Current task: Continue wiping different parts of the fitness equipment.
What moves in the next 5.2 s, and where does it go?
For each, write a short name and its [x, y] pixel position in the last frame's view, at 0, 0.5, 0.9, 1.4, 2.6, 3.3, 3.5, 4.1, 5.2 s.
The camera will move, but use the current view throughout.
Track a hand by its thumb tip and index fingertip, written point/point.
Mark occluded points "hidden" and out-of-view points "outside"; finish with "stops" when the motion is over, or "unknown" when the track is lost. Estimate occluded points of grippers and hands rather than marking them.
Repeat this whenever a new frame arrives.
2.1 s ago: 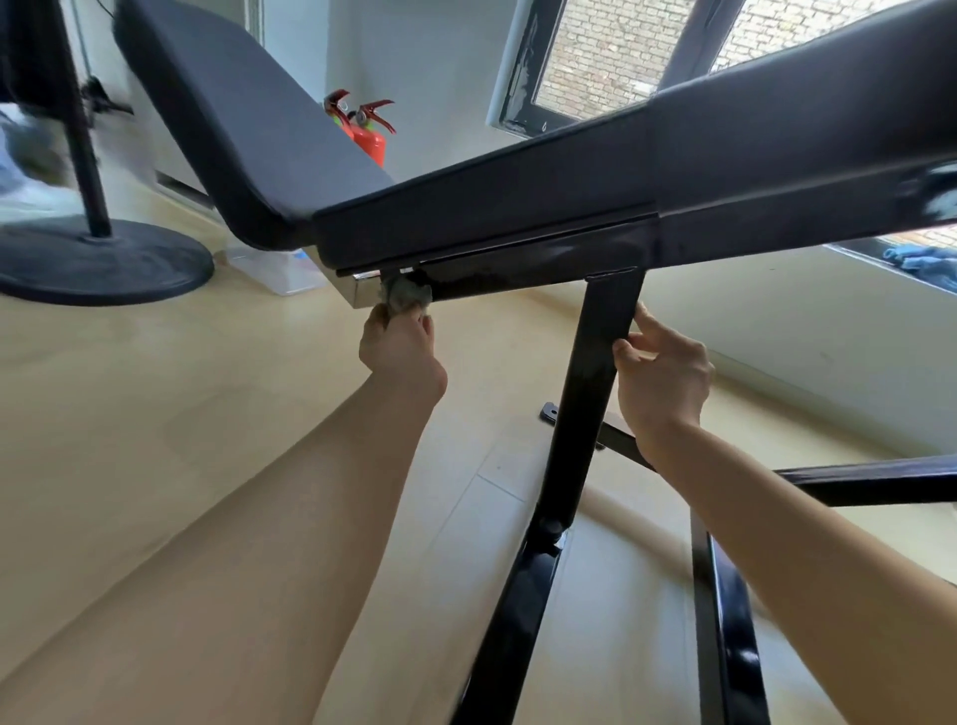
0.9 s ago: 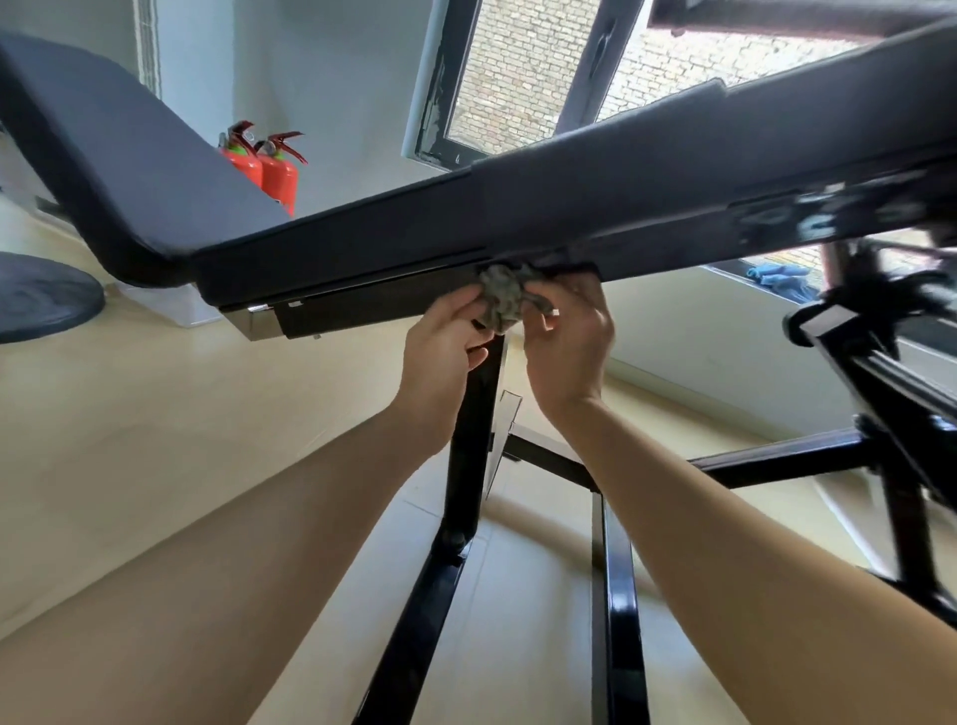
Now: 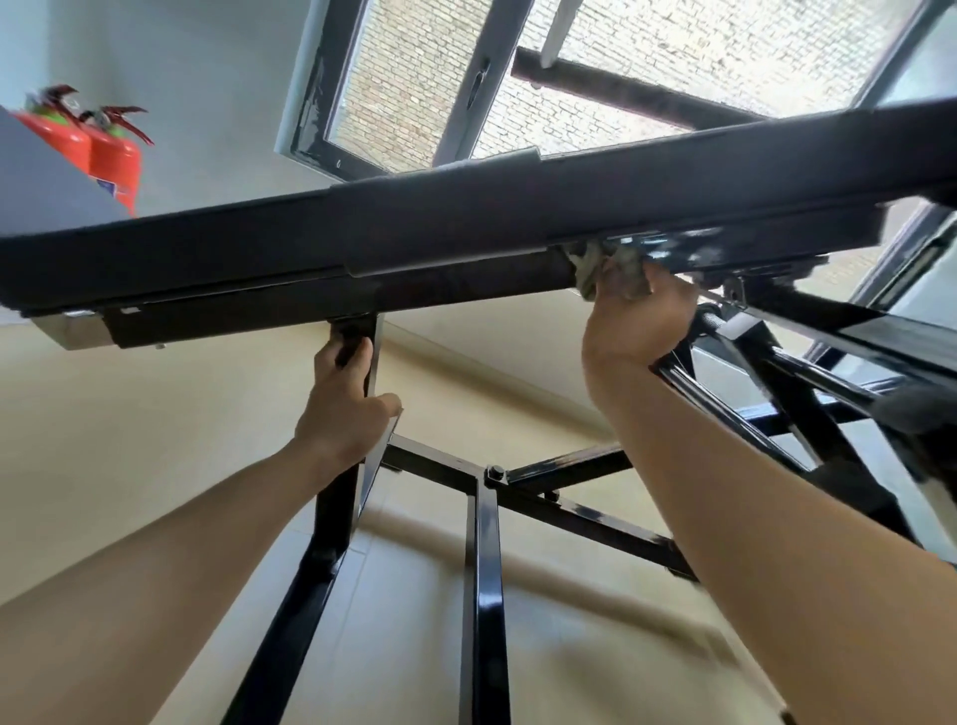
gray-green cleaning cloth: [606, 269] [562, 281] [632, 265] [458, 317] [491, 304] [377, 405] [407, 520] outside outside
left hand: [395, 396]/[364, 339] [408, 397]/[360, 341] [405, 410]/[361, 342] [378, 360]/[372, 331] [387, 261]/[366, 172] [350, 392]/[342, 350] [382, 501]/[388, 507] outside outside
right hand: [615, 265]/[634, 266] [568, 295]/[591, 275] [633, 267]/[659, 264] [476, 326]/[487, 309] [491, 311]/[503, 306] [391, 405]/[396, 411] [412, 505]/[439, 511] outside outside

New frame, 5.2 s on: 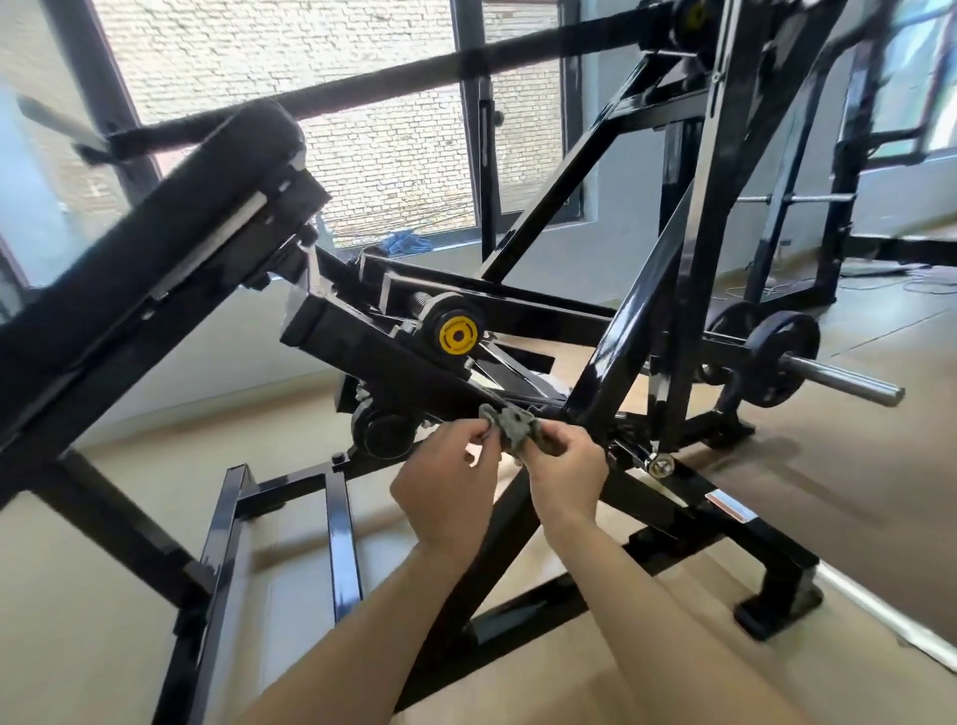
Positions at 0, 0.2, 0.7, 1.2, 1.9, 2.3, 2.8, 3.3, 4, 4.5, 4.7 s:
gray-green cleaning cloth: [513, 428] [469, 411] [380, 359] [362, 297] [703, 326] [713, 239] outside outside outside outside outside
left hand: [491, 427]/[485, 431] [425, 393]/[417, 401] [319, 328]/[310, 327] [303, 278]/[307, 278] [682, 317]/[677, 299] [698, 234]/[699, 223] [736, 6]/[739, 11] outside outside outside outside
right hand: [511, 430]/[523, 420] [485, 412]/[493, 394] [407, 370]/[412, 353] [388, 294]/[382, 288] [711, 336]/[724, 332] [718, 238]/[725, 233] [766, 6]/outside outside outside outside outside

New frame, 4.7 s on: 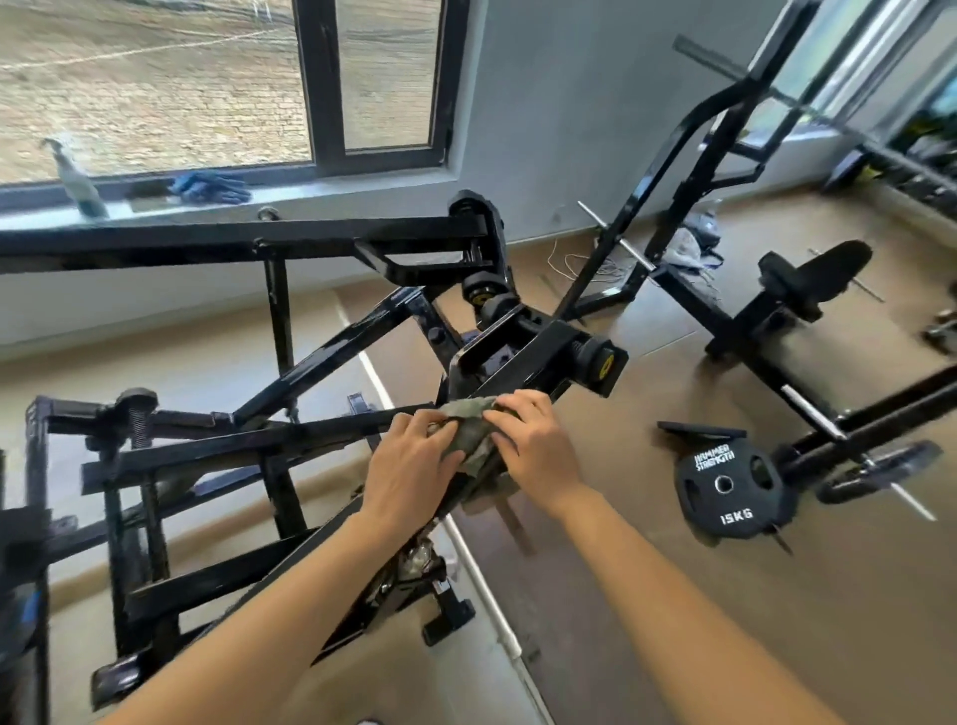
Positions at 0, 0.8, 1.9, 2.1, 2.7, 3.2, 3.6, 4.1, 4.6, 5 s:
gray-green cleaning cloth: [470, 426] [586, 328] [525, 289] [521, 263] [513, 211] [537, 260] [517, 254] [519, 261] [533, 263] [509, 262]
left hand: [459, 448]/[453, 420] [580, 325]/[573, 321] [517, 290]/[515, 289] [515, 262]/[511, 261] [507, 208]/[507, 209] [555, 259]/[544, 256] [594, 333]/[576, 329] [602, 350]/[580, 332] [599, 351]/[580, 334] [592, 350]/[576, 339]
right hand: [500, 435]/[495, 414] [606, 337]/[593, 333] [521, 286]/[519, 277] [518, 257]/[518, 250] [508, 200]/[506, 201] [534, 252]/[526, 256] [517, 242]/[507, 253] [521, 251]/[511, 260] [538, 258]/[524, 262] [513, 248]/[495, 253]

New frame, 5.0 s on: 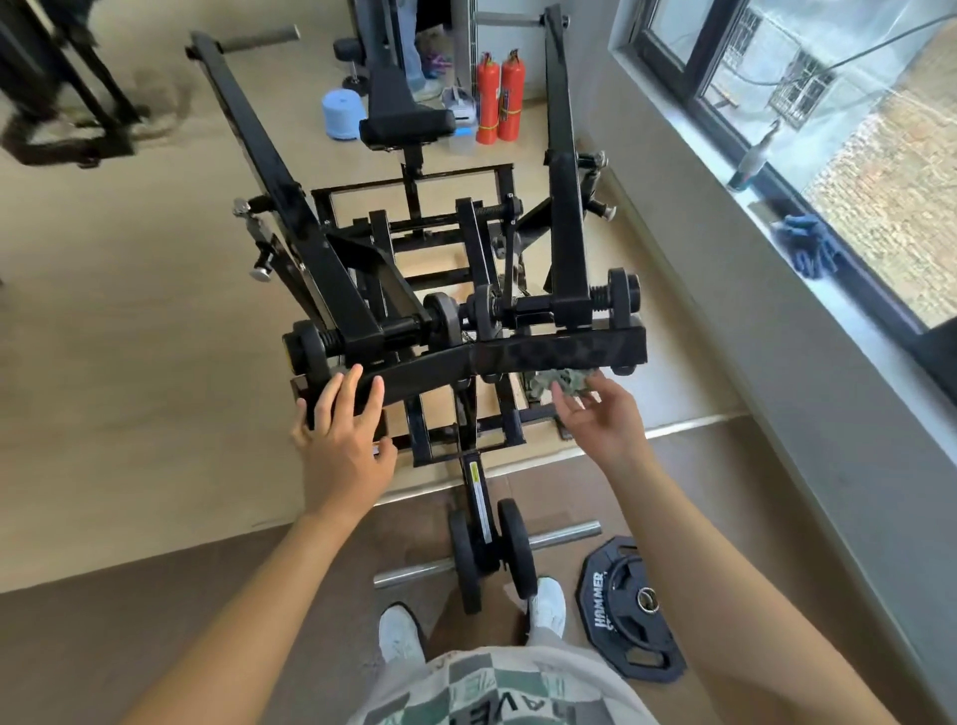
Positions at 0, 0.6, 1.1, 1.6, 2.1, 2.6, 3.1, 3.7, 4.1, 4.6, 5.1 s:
gray-green cleaning cloth: [559, 383] [479, 426] [344, 436] [431, 407] [378, 427] [482, 398] [533, 424] [483, 473] [470, 429] [470, 397] [470, 425]
left hand: [376, 436]/[371, 383] [332, 427]/[323, 383] [318, 415]/[301, 385] [317, 416]/[299, 384] [319, 415]/[298, 384] [317, 417]/[296, 386] [402, 474]/[376, 452] [477, 474]/[471, 459] [458, 425]/[453, 423] [463, 395]/[454, 396] [461, 422]/[453, 422]
right hand: [576, 381]/[579, 369] [492, 429]/[485, 409] [350, 433]/[340, 420] [451, 398]/[438, 392] [392, 417]/[372, 418] [503, 387]/[489, 383] [546, 412]/[542, 418] [489, 455]/[490, 460] [481, 429]/[483, 423] [483, 388]/[480, 382] [478, 423]/[477, 415]

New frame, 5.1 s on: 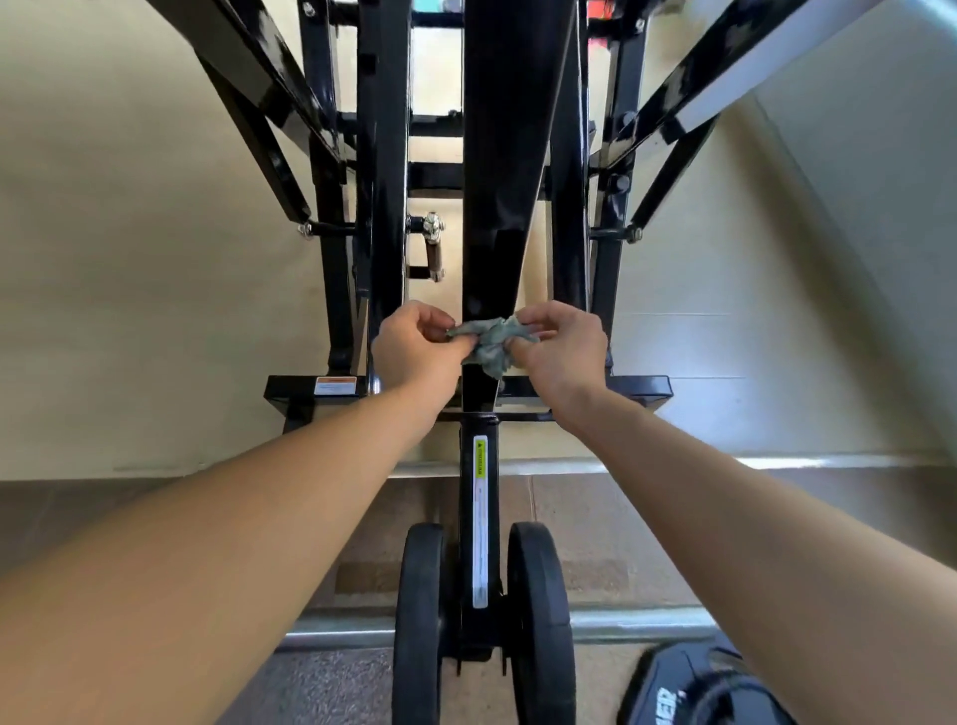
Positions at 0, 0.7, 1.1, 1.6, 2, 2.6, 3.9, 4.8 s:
gray-green cleaning cloth: [492, 341] [483, 425] [481, 469] [481, 545] [483, 465] [483, 583] hidden hidden
left hand: [472, 332]/[453, 324] [469, 439]/[475, 419] [479, 494]/[475, 490] [485, 568]/[479, 559] [477, 479]/[477, 477] [472, 578]/[468, 568] unknown
right hand: [511, 343]/[513, 320] [488, 448]/[486, 420] [495, 494]/[488, 477] [499, 561]/[481, 553] [491, 479]/[494, 468] [495, 569]/[492, 562] unknown

